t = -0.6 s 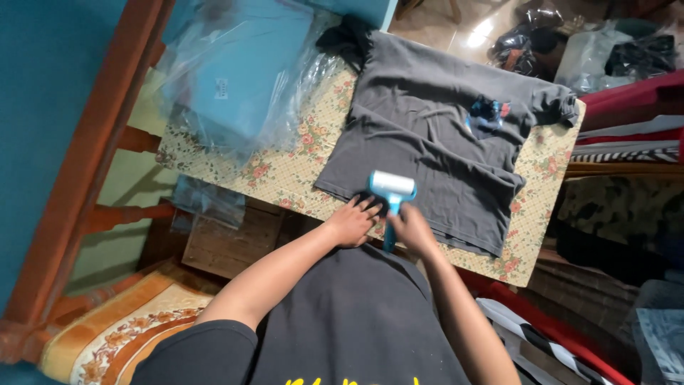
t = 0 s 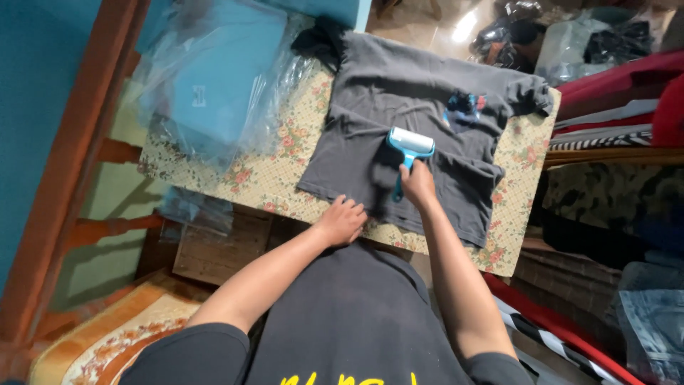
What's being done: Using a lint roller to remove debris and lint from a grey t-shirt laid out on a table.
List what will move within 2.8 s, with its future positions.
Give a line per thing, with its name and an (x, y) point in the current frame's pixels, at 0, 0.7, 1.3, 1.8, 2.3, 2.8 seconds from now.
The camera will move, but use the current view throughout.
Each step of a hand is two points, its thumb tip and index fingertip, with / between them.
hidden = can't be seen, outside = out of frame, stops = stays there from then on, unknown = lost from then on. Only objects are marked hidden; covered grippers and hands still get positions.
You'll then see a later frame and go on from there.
blue and white lint roller: (409, 152) (433, 166) (455, 189) (475, 205) (371, 159) (269, 140)
left hand: (361, 231)/(363, 218) (373, 238)/(385, 216) (400, 242)/(408, 228) (407, 237)/(406, 229) (368, 177)/(368, 174) (284, 168)/(277, 158)
right hand: (402, 170)/(408, 173) (425, 184)/(431, 186) (446, 209)/(452, 211) (465, 224)/(464, 231) (399, 202)/(409, 187) (473, 232)/(482, 237)

